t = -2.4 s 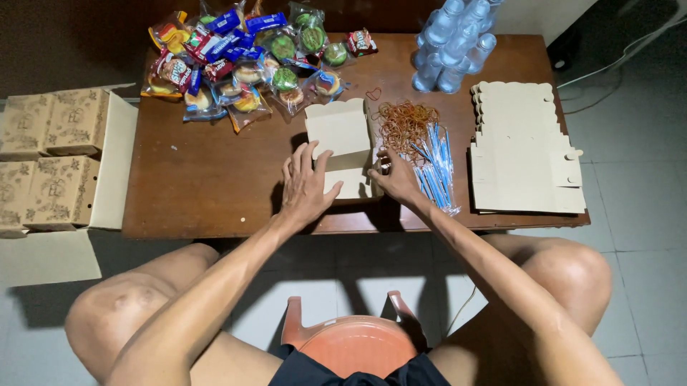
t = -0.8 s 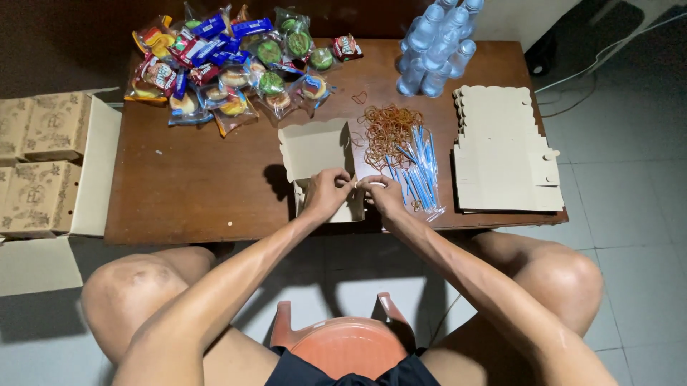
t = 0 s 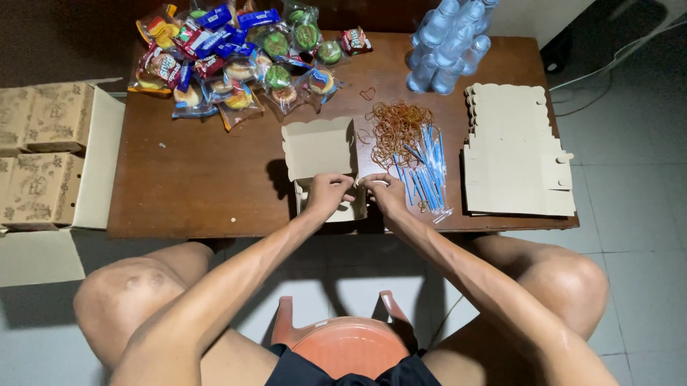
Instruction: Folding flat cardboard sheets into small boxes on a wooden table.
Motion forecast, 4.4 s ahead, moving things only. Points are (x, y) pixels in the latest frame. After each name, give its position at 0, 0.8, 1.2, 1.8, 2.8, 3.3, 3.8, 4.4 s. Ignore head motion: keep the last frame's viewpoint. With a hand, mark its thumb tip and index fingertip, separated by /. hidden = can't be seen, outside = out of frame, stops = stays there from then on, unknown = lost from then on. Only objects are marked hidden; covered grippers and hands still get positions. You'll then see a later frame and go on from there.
small brown cardboard box: (322, 169) (316, 175) (315, 176) (320, 175) (336, 164) (334, 164) (340, 170) (351, 179)
left hand: (352, 182)/(355, 181) (350, 188)/(344, 184) (340, 191)/(345, 193) (347, 191)/(344, 205) (282, 151)/(282, 134) (307, 146)/(287, 126) (319, 158)/(326, 116) (328, 162)/(326, 140)
right hand: (359, 182)/(365, 179) (352, 182)/(354, 181) (349, 190)/(349, 183) (353, 191)/(352, 186) (383, 147)/(383, 125) (352, 154)/(337, 133) (332, 168)/(324, 121) (343, 143)/(340, 137)

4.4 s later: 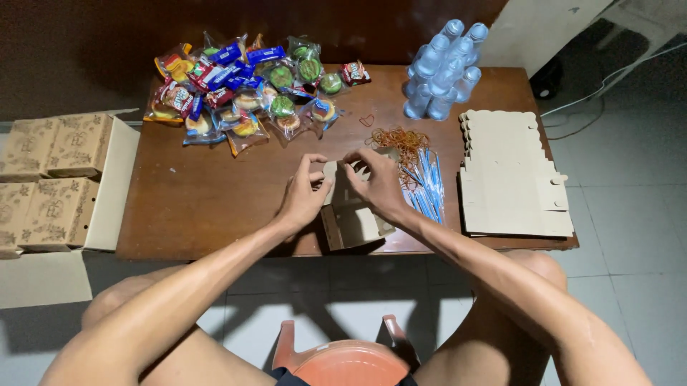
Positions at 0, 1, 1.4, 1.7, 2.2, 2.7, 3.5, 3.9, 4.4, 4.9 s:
small brown cardboard box: (352, 200) (359, 204) (358, 205) (358, 204) (360, 203) (361, 200) (365, 203) (368, 203) stops
left hand: (330, 184)/(328, 164) (342, 174)/(342, 177) (343, 178)/(343, 178) (344, 179)/(342, 179) (345, 177)/(347, 171) (347, 180)/(350, 174) (346, 181)/(346, 176) (343, 181)/(344, 176) (349, 196)/(350, 179) (350, 191)/(349, 175)
right hand: (344, 167)/(341, 161) (342, 178)/(348, 170) (344, 179)/(350, 173) (344, 179)/(348, 174) (346, 178)/(352, 172) (347, 180)/(350, 173) (351, 176)/(353, 174) (342, 177)/(348, 178) (352, 180)/(353, 180) (353, 179)/(345, 180)

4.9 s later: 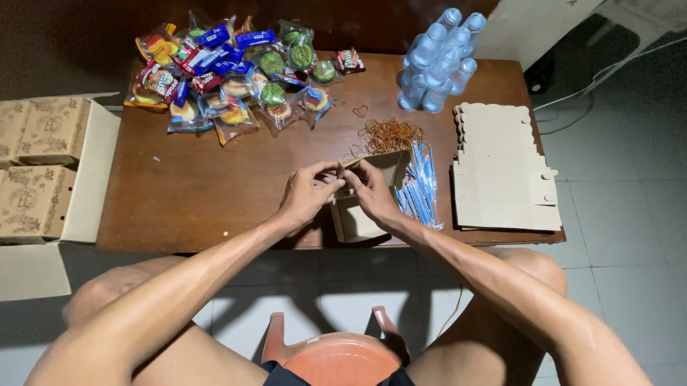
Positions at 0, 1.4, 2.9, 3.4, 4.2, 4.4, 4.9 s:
small brown cardboard box: (364, 198) (348, 191) (333, 191) (333, 192) (334, 196) stops
left hand: (342, 184)/(341, 167) (331, 179)/(329, 163) (338, 173)/(337, 174) (330, 163)/(325, 159) (335, 166)/(333, 161) (335, 168)/(334, 161) (341, 169)/(340, 160)
right hand: (345, 171)/(337, 172) (338, 181)/(343, 180) (353, 176)/(339, 149) (347, 175)/(335, 151) (341, 167)/(345, 141) stops

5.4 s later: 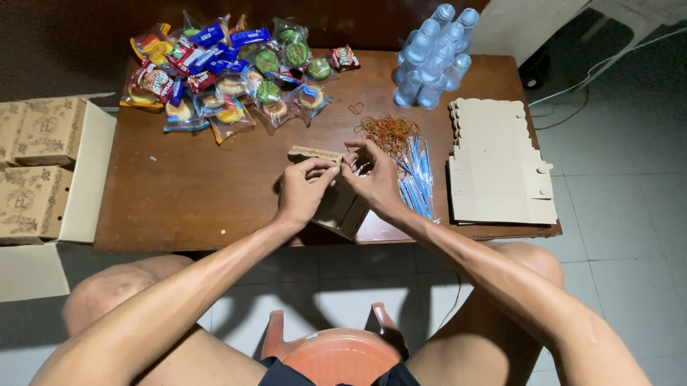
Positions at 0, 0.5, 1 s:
right hand: (344, 168)/(346, 143) (342, 165)/(346, 144) (338, 166)/(336, 159)

